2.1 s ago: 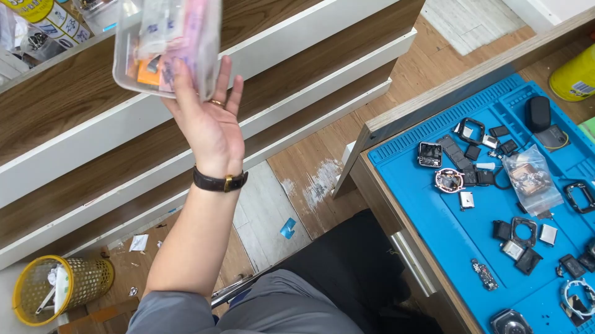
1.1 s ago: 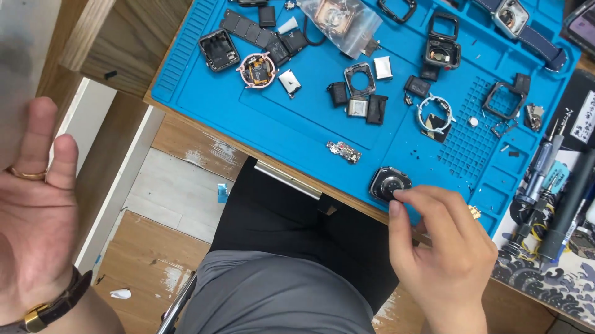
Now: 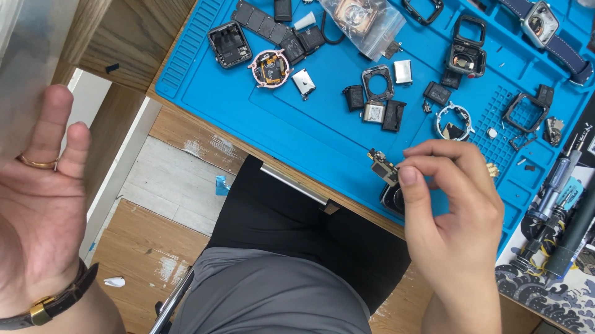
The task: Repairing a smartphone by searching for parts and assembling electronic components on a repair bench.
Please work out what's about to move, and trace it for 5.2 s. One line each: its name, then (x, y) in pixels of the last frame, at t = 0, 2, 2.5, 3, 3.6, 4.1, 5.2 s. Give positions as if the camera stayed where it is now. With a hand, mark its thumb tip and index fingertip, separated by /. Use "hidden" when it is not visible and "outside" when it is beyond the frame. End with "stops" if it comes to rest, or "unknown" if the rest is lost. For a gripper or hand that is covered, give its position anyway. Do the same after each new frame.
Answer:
clear plastic box of bagged parts: (26, 65) hidden (79, 41) (129, 94) (234, 169) (312, 231) (347, 240)
small circuit board with red dot: (384, 168) (433, 294) (430, 290) (354, 143) hidden hidden (344, 148)
right hand: (408, 164)/(399, 170) (437, 296)/(470, 300) (435, 292)/(462, 293) (358, 162)/(372, 154) (406, 200)/(422, 177) (378, 268)/(386, 244) (374, 283)/(349, 257)

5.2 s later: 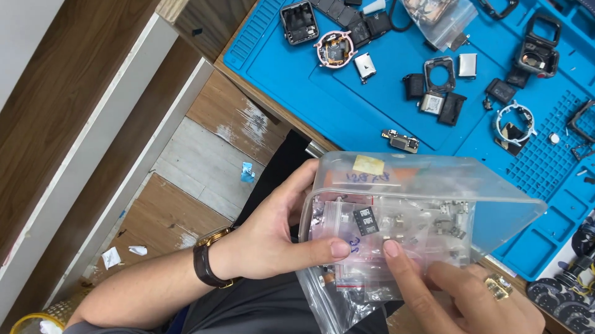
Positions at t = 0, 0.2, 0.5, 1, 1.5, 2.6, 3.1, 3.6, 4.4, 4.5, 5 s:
clear plastic box of bagged parts: (409, 223) (401, 216) (399, 215) (399, 217) (395, 225) (404, 204) (402, 196) (397, 197) (390, 202) (392, 201) (402, 231)
clear zip bag of metal connectors: (432, 227) (428, 223) (426, 218) (428, 222) (428, 247) (399, 267) (396, 269) (393, 268) (393, 269) (394, 268) (416, 238)
left hand: (346, 250)/(355, 172) (340, 243)/(351, 170) (336, 236)/(349, 167) (342, 232)/(352, 164) (335, 244)/(338, 176) (340, 222)/(349, 161) (327, 222)/(337, 164) (322, 223)/(331, 165) (324, 225)/(331, 166) (324, 224)/(334, 165) (336, 233)/(356, 172)
right hand: (412, 279)/(393, 249) (413, 294)/(415, 252) (412, 271)/(436, 235) (411, 276)/(420, 257) (478, 275)/(523, 254) (404, 322)/(418, 290) (398, 311)/(412, 291) (399, 301)/(409, 296) (395, 301)/(409, 296) (395, 302)/(409, 295) (469, 243)/(481, 246)

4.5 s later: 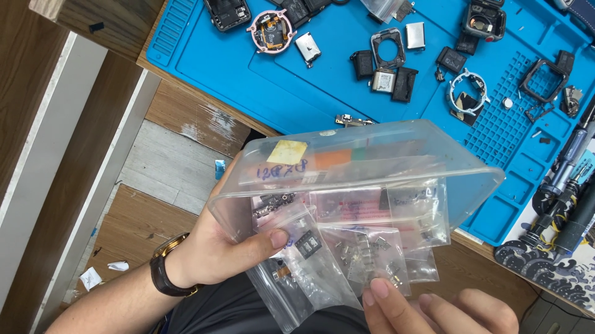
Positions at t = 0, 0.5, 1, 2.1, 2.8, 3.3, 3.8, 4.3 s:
clear plastic box of bagged parts: (351, 197) (364, 227) (351, 221) (382, 246) (353, 266) outside hidden hidden
clear zip bag of metal connectors: (367, 259) (383, 227) (381, 209) hidden hidden hidden hidden hidden
left hand: (283, 232)/(287, 165) (295, 240)/(311, 170) (290, 228)/(298, 181) (313, 246)/(330, 184) (301, 268)/(328, 203) outside/(481, 273) (358, 132)/(363, 107) (376, 115)/(371, 105)
right hand: (371, 292)/(384, 285) (435, 225)/(447, 228) (418, 262)/(426, 236) (385, 270)/(375, 228) (354, 320)/(355, 261) outside unknown

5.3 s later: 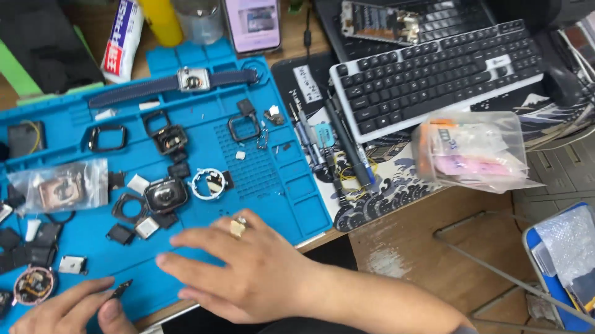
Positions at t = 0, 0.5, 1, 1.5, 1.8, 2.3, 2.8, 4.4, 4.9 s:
small circuit board with red dot: (121, 289) (131, 272) (87, 293) (21, 325) outside outside outside hidden (141, 324)
small black circuit board: hidden hidden hidden hidden hidden hidden hidden outside (68, 314)
opened smartphone with exposed battery: (379, 23) (376, 16) (365, 16) (204, 202) (120, 257) (117, 252) (138, 249) stops
left hand: (116, 288)/(117, 289) (131, 292)/(129, 278) (64, 288)/(70, 283) outside/(6, 333) outside outside outside unknown
right hand: (184, 286)/(168, 258) (367, 46)/outside (368, 46)/outside (240, 203)/(167, 173) (161, 247)/(95, 287) (164, 262)/(85, 300) outside unknown

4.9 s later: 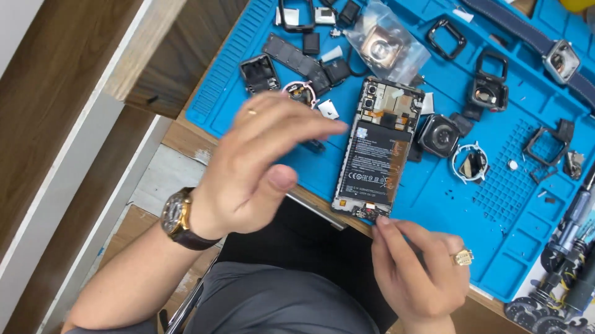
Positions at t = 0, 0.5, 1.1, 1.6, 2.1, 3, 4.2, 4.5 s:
small circuit board with red dot: (370, 212) (369, 208) (371, 195) (371, 194) (363, 195) (391, 220) (433, 196) (435, 195)
opened smartphone with exposed battery: (378, 150) (378, 150) (378, 150) (378, 150) (378, 150) (385, 156) (405, 153) (405, 154)
left hand: (285, 179)/(340, 130) (325, 213)/(326, 200) (352, 198)/(357, 196) (351, 199)/(352, 203) (344, 209)/(351, 195) (352, 196)/(362, 199) (406, 174)/(412, 181) (390, 164)/(415, 185)
right hand: (378, 223)/(380, 222) (385, 234)/(390, 226) (380, 233)/(387, 225) (382, 225)/(385, 225) (398, 236)/(410, 227) (407, 233)/(422, 226) (450, 219)/(464, 216) (447, 218)/(464, 219)

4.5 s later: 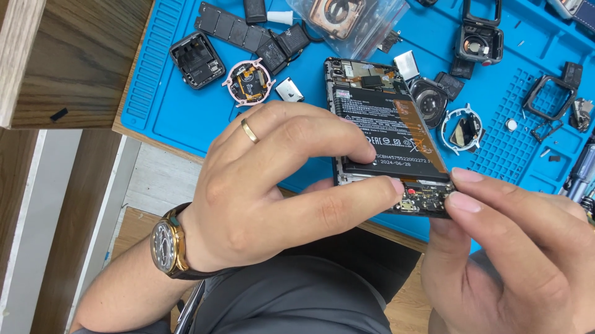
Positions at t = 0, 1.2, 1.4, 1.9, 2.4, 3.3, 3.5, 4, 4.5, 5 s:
small circuit board with red dot: (420, 199) (416, 200) (412, 200) (417, 199) (423, 201) (346, 191) stops
opened smartphone with exposed battery: (386, 135) (386, 133) (386, 132) (388, 134) (388, 136) (359, 119) stops
left hand: (363, 158)/(395, 183) (373, 163)/(400, 178) (372, 164)/(399, 180) (280, 162)/(404, 201) (287, 160)/(409, 202) (313, 193)/(319, 198) (313, 195)/(321, 197) (323, 205)/(330, 196) (320, 199)/(329, 195) (325, 210)/(337, 197)
right hand: (442, 207)/(463, 208) (458, 182)/(435, 201) (448, 191)/(439, 197) (456, 183)/(439, 194) (453, 186)/(442, 196) (374, 226)/(357, 221) (373, 227)/(353, 222) (370, 232)/(349, 225) (371, 239)/(364, 222) (365, 228)/(360, 213)

